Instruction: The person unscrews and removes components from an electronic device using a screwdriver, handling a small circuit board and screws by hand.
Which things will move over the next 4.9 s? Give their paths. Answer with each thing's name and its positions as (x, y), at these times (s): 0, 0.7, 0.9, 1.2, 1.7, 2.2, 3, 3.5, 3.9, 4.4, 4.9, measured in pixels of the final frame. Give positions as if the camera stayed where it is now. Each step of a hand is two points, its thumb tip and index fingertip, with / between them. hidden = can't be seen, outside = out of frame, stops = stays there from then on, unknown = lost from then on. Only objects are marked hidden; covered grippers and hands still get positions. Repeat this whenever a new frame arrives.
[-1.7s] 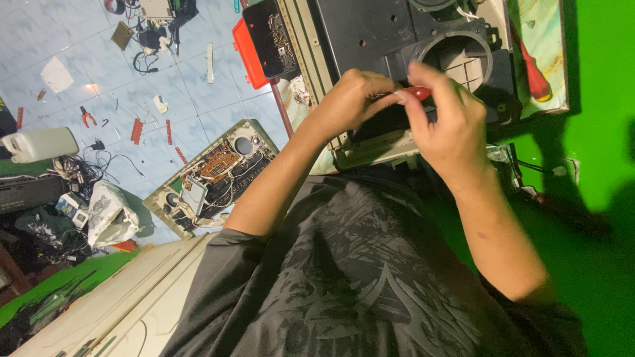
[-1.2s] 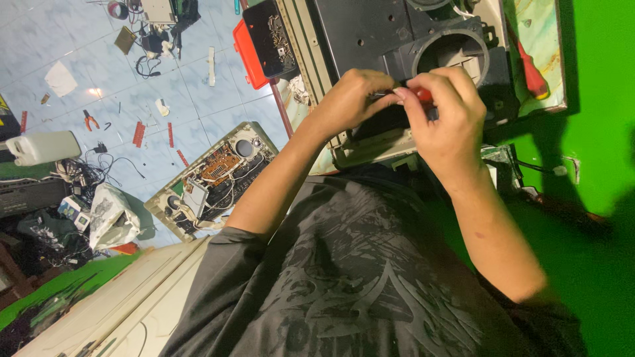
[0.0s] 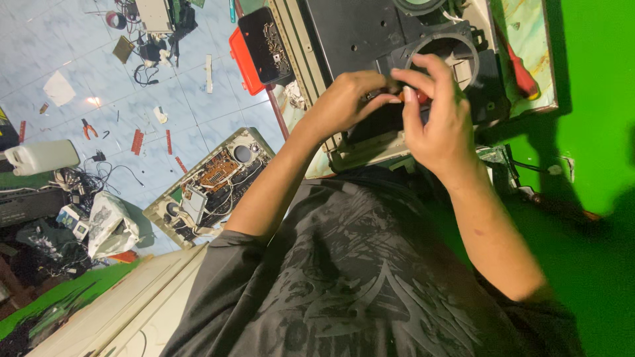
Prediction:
small red-orange handled screwdriver: (411, 95) (395, 101) (396, 98) (400, 90) (399, 91) (406, 82) (403, 83) (407, 76) (406, 79) stops
left hand: (391, 102)/(392, 91) (383, 107)/(394, 88) (378, 102)/(386, 91) stops
right hand: (405, 89)/(419, 61) (393, 106)/(396, 78) (398, 100)/(400, 73) (401, 94)/(403, 64) (396, 93)/(398, 66) (408, 81)/(412, 57) (402, 83)/(405, 59) (411, 68)/(414, 50) (409, 70)/(413, 53) stops

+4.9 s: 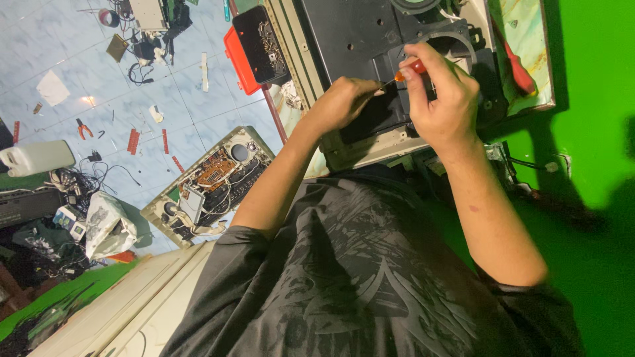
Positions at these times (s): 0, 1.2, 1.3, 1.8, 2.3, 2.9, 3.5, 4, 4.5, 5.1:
left hand: (375, 97)/(383, 88) (383, 96)/(388, 77) (383, 95)/(388, 80) (386, 91)/(394, 74) (396, 98)/(404, 76) (402, 96)/(404, 78) (402, 90)/(411, 72) (385, 93)/(395, 80) stops
right hand: (407, 67)/(411, 48) (392, 81)/(390, 54) (392, 81)/(388, 54) (391, 82)/(401, 60) (398, 86)/(399, 48) (395, 82)/(408, 61) (407, 85)/(411, 69) (403, 77)/(406, 45) stops

